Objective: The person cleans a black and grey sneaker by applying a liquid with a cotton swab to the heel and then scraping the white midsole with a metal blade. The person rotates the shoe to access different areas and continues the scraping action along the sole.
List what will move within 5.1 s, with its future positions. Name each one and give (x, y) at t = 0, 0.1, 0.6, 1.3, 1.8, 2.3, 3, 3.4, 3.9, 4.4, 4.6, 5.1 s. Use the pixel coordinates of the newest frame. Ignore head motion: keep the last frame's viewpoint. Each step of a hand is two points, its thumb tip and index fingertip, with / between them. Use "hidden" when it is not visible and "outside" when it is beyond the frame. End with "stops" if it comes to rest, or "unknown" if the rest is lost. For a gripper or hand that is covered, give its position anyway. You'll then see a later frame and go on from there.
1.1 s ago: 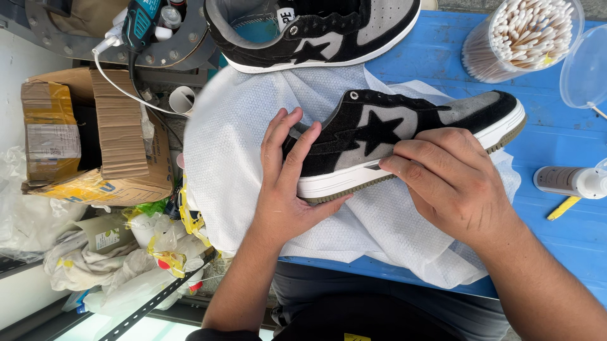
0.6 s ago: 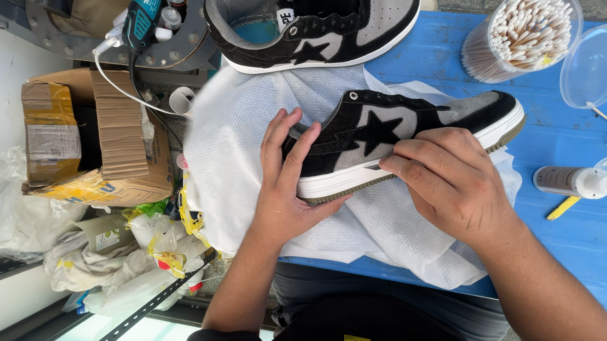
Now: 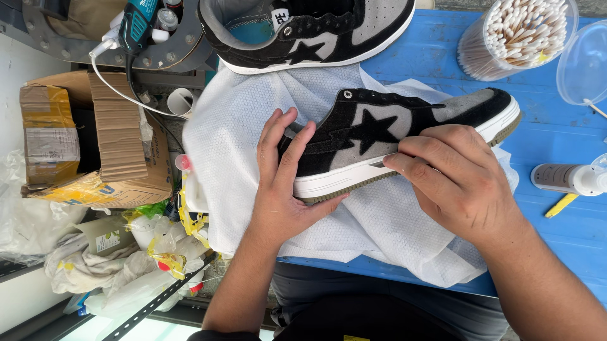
thin metal blade: (378, 165) (378, 164) (378, 165) (377, 164) (418, 230) hidden hidden (402, 226) (393, 227) (437, 211) (439, 207) hidden
left hand: (351, 198)/(315, 129) (351, 198)/(315, 130) (351, 198)/(316, 128) (351, 197)/(315, 129) (349, 197)/(314, 128) (348, 196)/(317, 127) (340, 195)/(287, 121) (329, 196)/(300, 130) (310, 176)/(301, 132) (304, 179)/(302, 136) (308, 177)/(304, 133) (309, 177)/(300, 128)
right hand: (398, 165)/(391, 159) (397, 164)/(389, 159) (396, 164)/(389, 159) (397, 166)/(388, 158) (434, 231)/(435, 225) (447, 219)/(453, 216) (358, 243)/(363, 241) (403, 230)/(403, 228) (402, 230)/(401, 229) (446, 215)/(448, 212) (448, 214)/(452, 211) (397, 225)/(403, 224)

